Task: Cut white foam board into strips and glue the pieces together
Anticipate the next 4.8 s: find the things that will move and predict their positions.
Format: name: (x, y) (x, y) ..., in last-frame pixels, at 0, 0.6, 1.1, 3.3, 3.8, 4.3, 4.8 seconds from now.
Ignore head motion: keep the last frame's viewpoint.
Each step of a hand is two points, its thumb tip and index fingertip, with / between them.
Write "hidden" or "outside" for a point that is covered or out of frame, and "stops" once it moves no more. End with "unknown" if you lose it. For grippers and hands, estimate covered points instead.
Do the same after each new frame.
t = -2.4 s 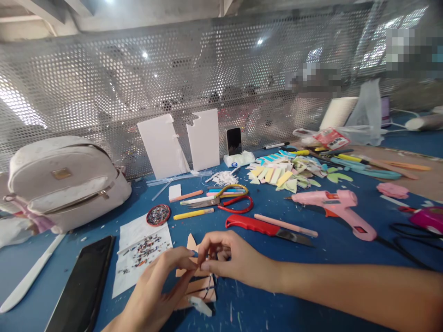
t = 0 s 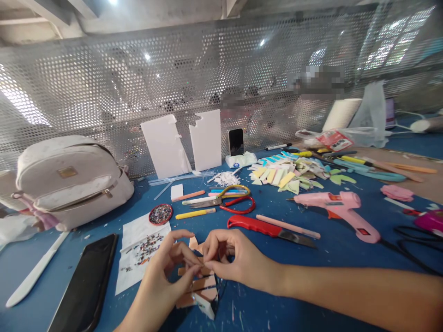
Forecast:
pink hot glue gun: (336, 206) (336, 206) (336, 206) (345, 206) (343, 209) (256, 254) (249, 251)
left hand: (199, 261)/(194, 238) (206, 268)/(202, 254) (204, 268)/(207, 276) (194, 263)/(196, 277) (194, 262)/(195, 276) (192, 265)/(195, 277) (193, 266)/(197, 278)
right hand: (207, 267)/(213, 262) (210, 269)/(214, 264) (210, 268)/(215, 263) (360, 219)/(349, 214) (315, 221)/(329, 238) (259, 266)/(264, 272) (250, 262)/(261, 270)

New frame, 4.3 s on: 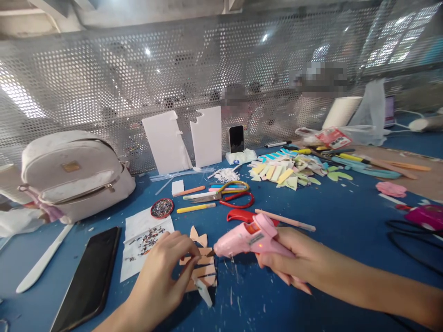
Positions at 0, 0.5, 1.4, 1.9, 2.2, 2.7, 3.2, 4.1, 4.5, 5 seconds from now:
right hand: (257, 254)/(262, 260) (249, 250)/(259, 259) (248, 249)/(258, 257) (249, 251)/(256, 258) (250, 253)/(251, 252) (248, 250)/(260, 257) (248, 249)/(258, 256) (247, 245)/(262, 257) (249, 247)/(266, 259) (250, 250)/(265, 262)

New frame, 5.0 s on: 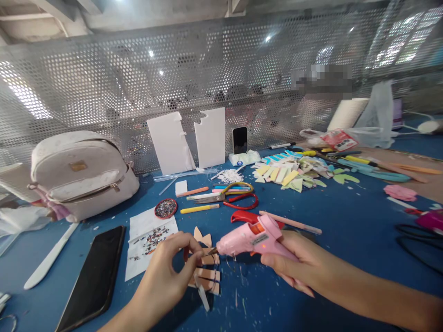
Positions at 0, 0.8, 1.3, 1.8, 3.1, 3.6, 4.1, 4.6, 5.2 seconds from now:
pink hot glue gun: (256, 241) (256, 236) (256, 235) (258, 233) (323, 200) stops
left hand: (199, 249)/(198, 264) (203, 250)/(200, 267) (201, 252)/(200, 267) (203, 251)/(201, 267) (202, 249)/(201, 267) (203, 250)/(202, 268) (208, 250)/(204, 266) (206, 254)/(204, 269) (208, 256)/(206, 270)
right hand: (256, 253)/(270, 264) (255, 248)/(273, 262) (255, 247)/(273, 263) (257, 246)/(268, 257) (336, 206)/(344, 197) (213, 268)/(210, 257) (215, 254)/(215, 252) (215, 256)/(214, 255) (217, 258)/(215, 255)

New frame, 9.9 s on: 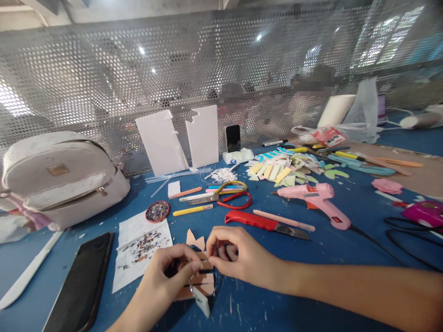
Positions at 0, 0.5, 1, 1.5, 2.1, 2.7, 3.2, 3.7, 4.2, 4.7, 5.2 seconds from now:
right hand: (212, 261)/(211, 259) (212, 261)/(211, 260) (213, 261)/(211, 260) (214, 261)/(211, 261) (213, 261)/(211, 261) (215, 262)/(212, 260) (214, 261)/(211, 258) (213, 246)/(214, 255) (210, 248)/(211, 246) (209, 252)/(211, 245) (211, 270)/(208, 254)

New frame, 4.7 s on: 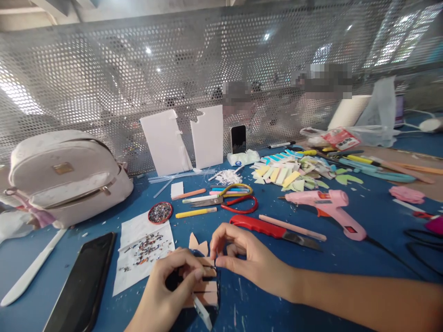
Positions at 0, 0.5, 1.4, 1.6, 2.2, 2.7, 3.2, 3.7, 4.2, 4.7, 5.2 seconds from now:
right hand: (213, 261)/(215, 253) (214, 279)/(211, 262) (216, 269)/(213, 267) (217, 270)/(213, 269) (219, 270)/(215, 269) (219, 270)/(215, 269) (218, 273)/(211, 262) (218, 271)/(210, 264) (218, 271)/(211, 263) (216, 271)/(212, 268) (217, 271)/(214, 270)

